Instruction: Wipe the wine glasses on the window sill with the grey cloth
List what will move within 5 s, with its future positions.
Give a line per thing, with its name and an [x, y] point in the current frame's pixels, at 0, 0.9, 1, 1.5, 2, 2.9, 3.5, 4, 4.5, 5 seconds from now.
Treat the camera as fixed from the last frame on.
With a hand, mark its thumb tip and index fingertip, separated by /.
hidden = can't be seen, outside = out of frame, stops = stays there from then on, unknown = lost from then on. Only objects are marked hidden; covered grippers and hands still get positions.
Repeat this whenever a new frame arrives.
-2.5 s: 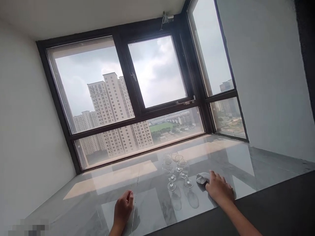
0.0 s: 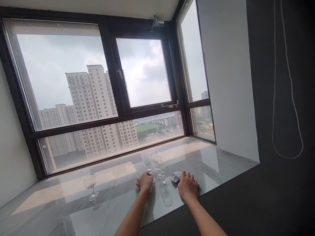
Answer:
clear wine glass: [148, 165] [80, 199] stops
clear wine glass: [161, 174] [161, 174] [161, 174] [161, 174] [160, 175] [87, 215] [72, 211] stops
clear wine glass: [158, 165] [158, 165] [158, 165] [158, 165] [158, 165] [158, 165] [158, 165] [158, 165] [158, 167] [130, 178]
left hand: [152, 176]/[150, 177] [86, 206]/[85, 212] [88, 205]/[86, 211] [88, 208]/[84, 214] [163, 187]/[159, 182] [93, 223]/[92, 227] [82, 218]/[78, 226] [101, 220]/[96, 229] [165, 181]/[164, 172] [139, 194]/[134, 186]

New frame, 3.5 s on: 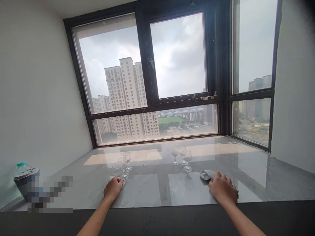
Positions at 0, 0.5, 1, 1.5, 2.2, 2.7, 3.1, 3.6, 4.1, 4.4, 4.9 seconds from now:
clear wine glass: [188, 159] [188, 159] [187, 158] [159, 161] [138, 160] stops
clear wine glass: [175, 155] [175, 155] [175, 155] [175, 155] [175, 155] [175, 155] [175, 153] [170, 156] [136, 168] stops
left hand: [123, 179]/[121, 183] [137, 185]/[134, 190] [193, 173]/[191, 164] [166, 177]/[161, 169] [147, 171]/[142, 164] [165, 176]/[162, 167] [185, 167]/[181, 160] [176, 168]/[173, 162] [144, 181]/[140, 174] [147, 185]/[143, 178] [188, 167]/[185, 159]

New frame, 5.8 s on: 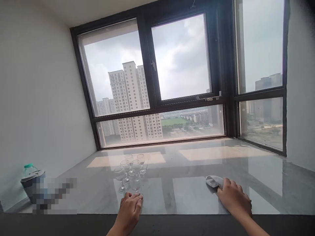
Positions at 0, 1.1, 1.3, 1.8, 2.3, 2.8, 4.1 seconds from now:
grey cloth: [214, 182] [212, 181] [195, 171] [169, 170] [185, 167] [173, 170] [168, 174]
clear wine glass: [135, 185] [173, 168] [171, 164] [167, 167] [172, 171] [169, 170] [151, 165]
left hand: [141, 200]/[145, 198] [166, 178]/[169, 181] [165, 176]/[168, 179] [162, 178]/[166, 176] [166, 177]/[167, 180] [165, 175]/[165, 180] [155, 171]/[157, 174]
right hand: [221, 186]/[223, 183] [222, 186]/[222, 180] [198, 175]/[201, 171] [171, 174]/[172, 170] [183, 168]/[185, 167] [170, 171]/[169, 174] [168, 176]/[168, 167]

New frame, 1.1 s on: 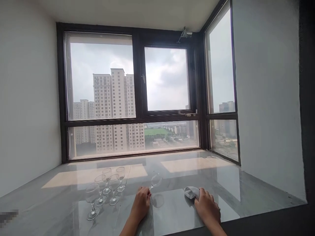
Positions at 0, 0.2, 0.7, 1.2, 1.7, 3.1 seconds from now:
grey cloth: [191, 193] [177, 183] [151, 184] [168, 180] [155, 183] [151, 189]
clear wine glass: [156, 182] [154, 177] [149, 180] [155, 186] [152, 184] [133, 180]
left hand: [148, 194]/[151, 198] [147, 192]/[150, 195] [144, 195]/[148, 192] [148, 193]/[149, 196] [148, 190]/[147, 196] [137, 186]/[138, 189]
right hand: [199, 198]/[199, 191] [179, 187]/[181, 184] [153, 188]/[155, 184] [165, 181]/[167, 180] [153, 185]/[151, 189] [151, 191]/[151, 181]

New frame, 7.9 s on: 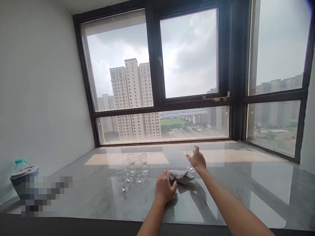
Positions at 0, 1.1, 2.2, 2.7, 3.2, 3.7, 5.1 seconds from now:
grey cloth: [181, 177] [176, 176] [181, 170] [182, 169] [172, 178] [173, 186] [171, 179]
clear wine glass: [139, 170] [139, 169] [169, 169] [174, 173] [158, 165] [164, 168] [197, 171]
left hand: [175, 183]/[172, 174] [144, 173]/[132, 169] [162, 176]/[163, 166] [168, 180]/[172, 178] [160, 171]/[161, 170] [166, 174]/[167, 174] [167, 181]/[166, 171]
right hand: [189, 154]/[194, 147] [183, 179]/[183, 167] [184, 167]/[188, 163] [183, 168]/[184, 164] [176, 179]/[177, 166] [173, 183]/[173, 168] [191, 167]/[203, 162]

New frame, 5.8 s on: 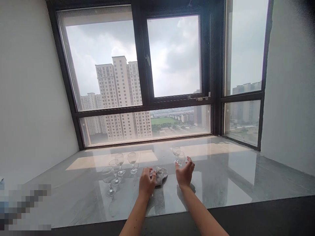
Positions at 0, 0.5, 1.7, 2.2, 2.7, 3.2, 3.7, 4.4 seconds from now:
grey cloth: [159, 175] [157, 178] [164, 165] [167, 163] [164, 168] [161, 173] [160, 176] [163, 174]
clear wine glass: [132, 162] [132, 162] [143, 160] [151, 164] [153, 168] [155, 172] stops
left hand: [153, 171]/[153, 170] [143, 172]/[140, 167] [146, 166]/[145, 170] [144, 170]/[146, 166] [145, 172]/[148, 168] [147, 174]/[153, 171] [148, 174]/[153, 172] [147, 171]/[150, 170]
right hand: [178, 162]/[188, 156] [159, 181]/[163, 159] [169, 169]/[172, 158] [172, 166]/[176, 157] [167, 170]/[168, 159] [165, 173]/[163, 161] [163, 178]/[164, 160] [165, 173]/[167, 158]

